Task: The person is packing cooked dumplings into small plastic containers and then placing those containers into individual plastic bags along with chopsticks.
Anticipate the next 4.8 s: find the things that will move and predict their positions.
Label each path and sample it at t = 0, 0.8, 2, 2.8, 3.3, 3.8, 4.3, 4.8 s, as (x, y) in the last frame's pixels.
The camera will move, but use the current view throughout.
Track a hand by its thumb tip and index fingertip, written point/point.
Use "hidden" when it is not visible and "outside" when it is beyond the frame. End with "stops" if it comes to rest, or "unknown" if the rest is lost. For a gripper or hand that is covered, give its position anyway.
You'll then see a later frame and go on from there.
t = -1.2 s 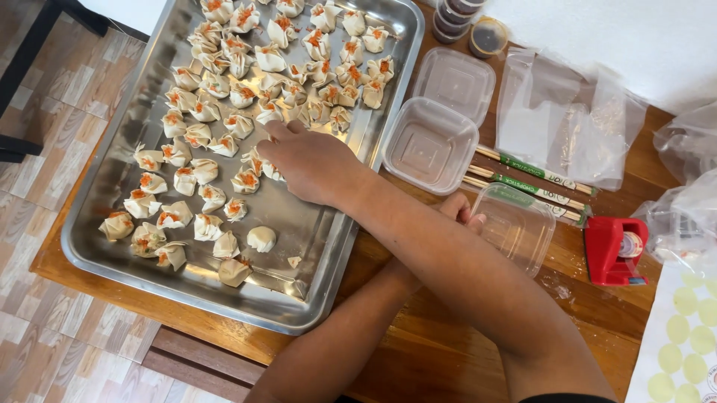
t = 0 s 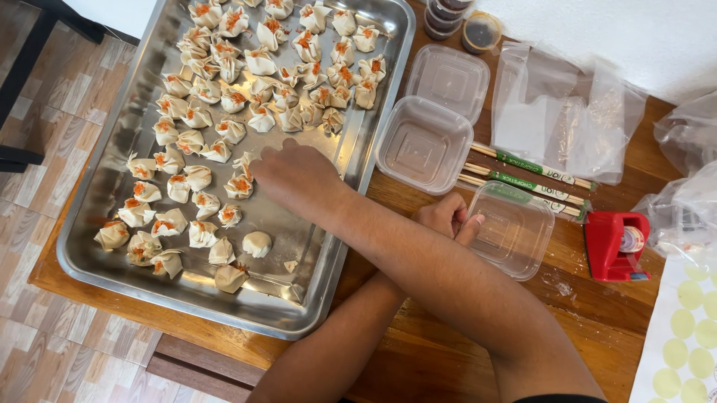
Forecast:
dumpling with orange topping: hidden (279, 181) (523, 214) (500, 215) (500, 215) (500, 215) (500, 215) (494, 211)
dumpling with orange topping: hidden hidden (540, 223) (517, 218) (514, 212) (510, 209) (510, 205) hidden
right hand: (276, 178)/(275, 185) (288, 181)/(273, 170) (513, 225)/(512, 204) (517, 237)/(522, 210) (512, 227)/(518, 205) (510, 217)/(515, 204) (515, 219)/(516, 200) (487, 219)/(493, 205)

